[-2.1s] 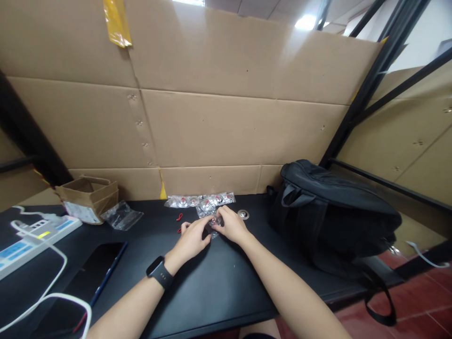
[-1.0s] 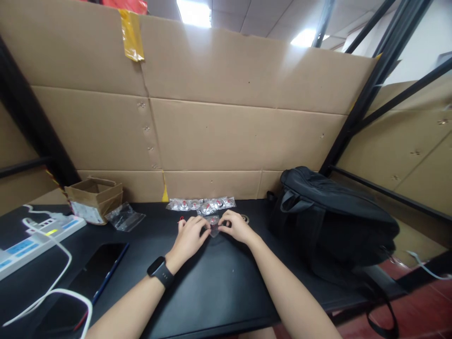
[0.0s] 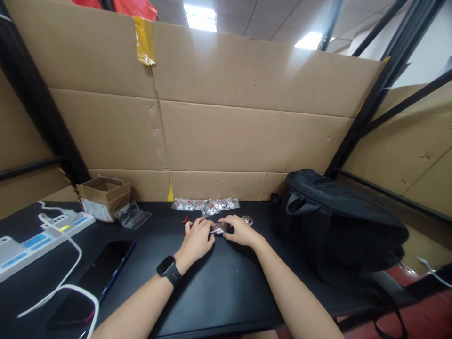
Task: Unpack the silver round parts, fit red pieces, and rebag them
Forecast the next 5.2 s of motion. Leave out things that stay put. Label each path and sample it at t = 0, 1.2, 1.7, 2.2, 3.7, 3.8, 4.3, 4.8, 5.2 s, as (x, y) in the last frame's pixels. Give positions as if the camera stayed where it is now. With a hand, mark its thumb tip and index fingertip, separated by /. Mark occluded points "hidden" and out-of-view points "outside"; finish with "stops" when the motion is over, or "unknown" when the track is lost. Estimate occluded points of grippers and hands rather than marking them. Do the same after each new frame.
clear bag of silver parts: (219, 228) (211, 209) stops
silver round part: hidden (246, 220) (247, 221) (234, 218) (220, 223) (217, 224) (214, 224) (212, 224) (211, 223)
small red piece: (187, 232) (187, 232) (189, 228) (205, 225) (211, 228) (213, 226) stops
left hand: (212, 234)/(216, 229) (202, 202)/(202, 196) (190, 230)/(188, 229) (207, 225)/(210, 221) (212, 228)/(211, 229) (214, 227)/(213, 226) (213, 224)/(209, 219) (210, 224)/(209, 221) (211, 223)/(207, 217)
right hand: (225, 235)/(218, 223) (246, 215)/(243, 211) (247, 226)/(243, 218) (234, 224)/(233, 212) (221, 232)/(219, 218) (220, 232)/(218, 218) (217, 233)/(216, 218) (213, 232)/(217, 222) (216, 226)/(214, 223)

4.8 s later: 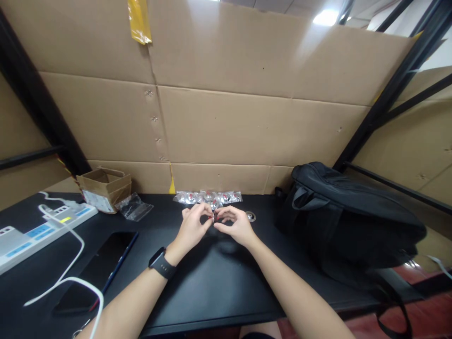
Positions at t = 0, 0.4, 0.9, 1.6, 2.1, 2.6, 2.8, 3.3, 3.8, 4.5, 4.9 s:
silver round part: (214, 218) (213, 217) (221, 225) (225, 229) stops
silver round part: (251, 216) (251, 216) (251, 216) (250, 216) (249, 216) (249, 216) (247, 216) (218, 213) (215, 212) stops
small red piece: (213, 218) (215, 219) (224, 221) (226, 228) stops
small red piece: (187, 211) (187, 211) (187, 211) (188, 212) (200, 211) (212, 216) stops
left hand: (212, 218)/(211, 214) (213, 217)/(209, 210) (188, 212)/(189, 207) (187, 212)/(187, 215) (198, 209)/(199, 212) (213, 217)/(214, 219) stops
right hand: (216, 226)/(219, 216) (218, 220)/(216, 217) (226, 218)/(224, 220) (228, 221)/(229, 220) (250, 210)/(250, 210) (250, 221)/(248, 213) (249, 222)/(246, 213) (220, 222)/(222, 207) (216, 224)/(221, 209) stops

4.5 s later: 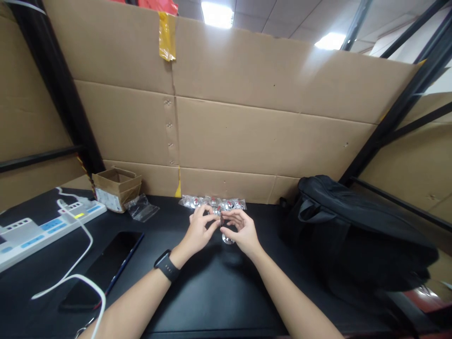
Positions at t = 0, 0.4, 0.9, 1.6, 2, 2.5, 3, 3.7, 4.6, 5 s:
silver round part: (227, 238) (227, 238) (227, 238) (226, 231) (216, 227) (215, 234) (213, 231) (216, 215) (220, 228) (232, 219)
silver round part: (221, 218) (219, 218) (221, 222) (242, 225) (242, 230) (239, 233) (241, 231) (229, 217) (226, 229) (240, 221)
small red piece: (230, 236) (230, 236) (230, 236) (225, 229) (219, 224) (216, 230) (212, 228) (213, 215) (217, 229) (229, 220)
small red piece: (219, 219) (220, 220) (224, 222) (245, 223) (243, 227) (241, 229) (243, 228) (234, 217) (228, 228) (239, 221)
left hand: (219, 221)/(221, 222) (216, 222)/(219, 223) (221, 224)/(221, 229) (227, 228)/(227, 232) (219, 222)/(219, 224) (216, 228)/(219, 230) (216, 223)/(213, 230) (214, 216)/(215, 219) (204, 216)/(207, 215) (171, 217)/(167, 215)
right hand: (222, 230)/(227, 216) (220, 231)/(225, 218) (226, 224)/(223, 223) (248, 219)/(246, 221) (246, 223)/(244, 226) (243, 234)/(240, 228) (246, 230)/(243, 232) (235, 218)/(233, 219) (221, 235)/(218, 221) (233, 227)/(230, 215)

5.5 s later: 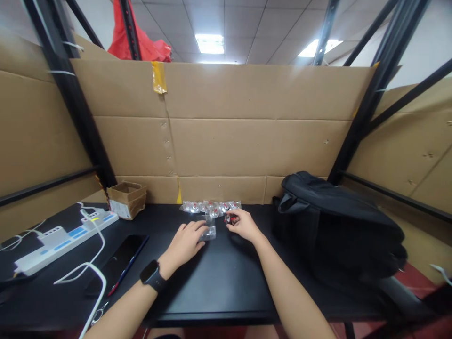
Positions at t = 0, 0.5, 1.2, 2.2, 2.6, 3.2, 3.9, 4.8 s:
clear plastic zip bag: (207, 232) (213, 224) (208, 221) (207, 220) (206, 221) (207, 220) (210, 226) (212, 228)
silver round part: (228, 218) (226, 221) (218, 230) (217, 229) (214, 228) (214, 227) (215, 226) hidden
silver round part: (234, 219) (232, 220) (224, 231) (223, 230) (220, 229) (220, 226) (219, 226) hidden
small red piece: (234, 220) (231, 219) (222, 231) hidden hidden hidden hidden hidden
left hand: (202, 242)/(209, 232) (210, 235)/(218, 228) (210, 230)/(211, 233) (210, 234)/(213, 229) (210, 235)/(215, 222) (211, 237)/(217, 219) (212, 242)/(219, 219) (211, 244)/(218, 216)
right hand: (229, 227)/(225, 214) (228, 230)/(225, 216) (220, 238)/(219, 236) (215, 235)/(215, 231) (217, 234)/(216, 229) (219, 233)/(221, 228) (217, 233)/(219, 228) (216, 226)/(222, 221)

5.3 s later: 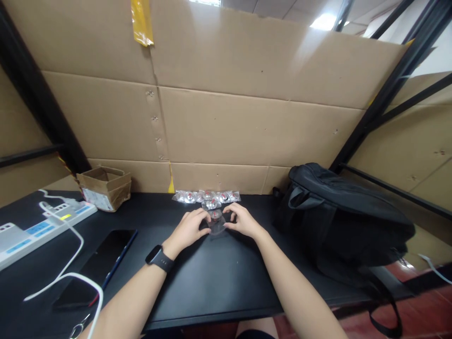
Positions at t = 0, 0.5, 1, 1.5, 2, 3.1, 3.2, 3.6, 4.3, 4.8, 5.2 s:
clear plastic zip bag: (216, 222) (218, 218) (215, 216) (214, 216) (215, 221) (194, 206) stops
left hand: (208, 229)/(210, 223) (209, 220)/(208, 225) (206, 216)/(207, 222) (206, 216)/(207, 225) (205, 221)/(213, 218) (188, 203)/(182, 197) (186, 204)/(181, 197) (189, 245)/(189, 228) (178, 263)/(178, 242) (188, 235)/(188, 218) (191, 214)/(194, 207)
right hand: (226, 224)/(224, 214) (227, 213)/(227, 222) (223, 209)/(224, 216) (222, 208)/(224, 216) (226, 221)/(213, 218) (227, 217)/(222, 211) (228, 219)/(223, 214) (244, 250)/(245, 232) (259, 265)/(259, 247) (259, 266)/(259, 247) (258, 261)/(255, 246)

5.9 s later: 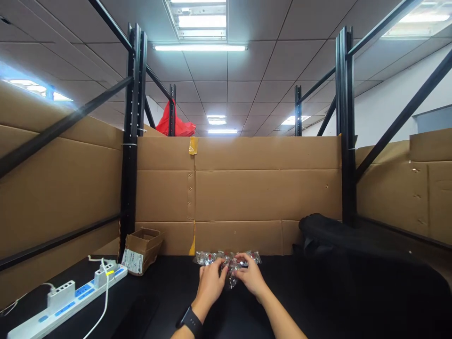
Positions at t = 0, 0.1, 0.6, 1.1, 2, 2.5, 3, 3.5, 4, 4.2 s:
clear plastic zip bag: (232, 274) (233, 279) (232, 282) (224, 269) (179, 271) stops
silver round part: hidden hidden hidden hidden (239, 280) (236, 265) (239, 266) (239, 267) (258, 273) hidden
small red piece: hidden hidden hidden hidden hidden (237, 269) (231, 268) (222, 266) (213, 275) (209, 279)
left hand: (225, 267)/(226, 262) (226, 267)/(227, 262) (227, 266)/(229, 270) (212, 256)/(214, 252) (231, 284)/(234, 279) (233, 274)/(235, 270) (230, 268)/(231, 268) (217, 265)/(219, 267) (214, 278)/(217, 276) (237, 290)/(242, 292)
right hand: (232, 271)/(236, 259) (236, 277)/(237, 263) (242, 288)/(236, 280) (240, 271)/(237, 261) (243, 292)/(237, 280) (238, 266)/(238, 260) (232, 279)/(232, 260) (235, 279)/(234, 265) (256, 283)/(251, 272) (247, 300)/(242, 281)

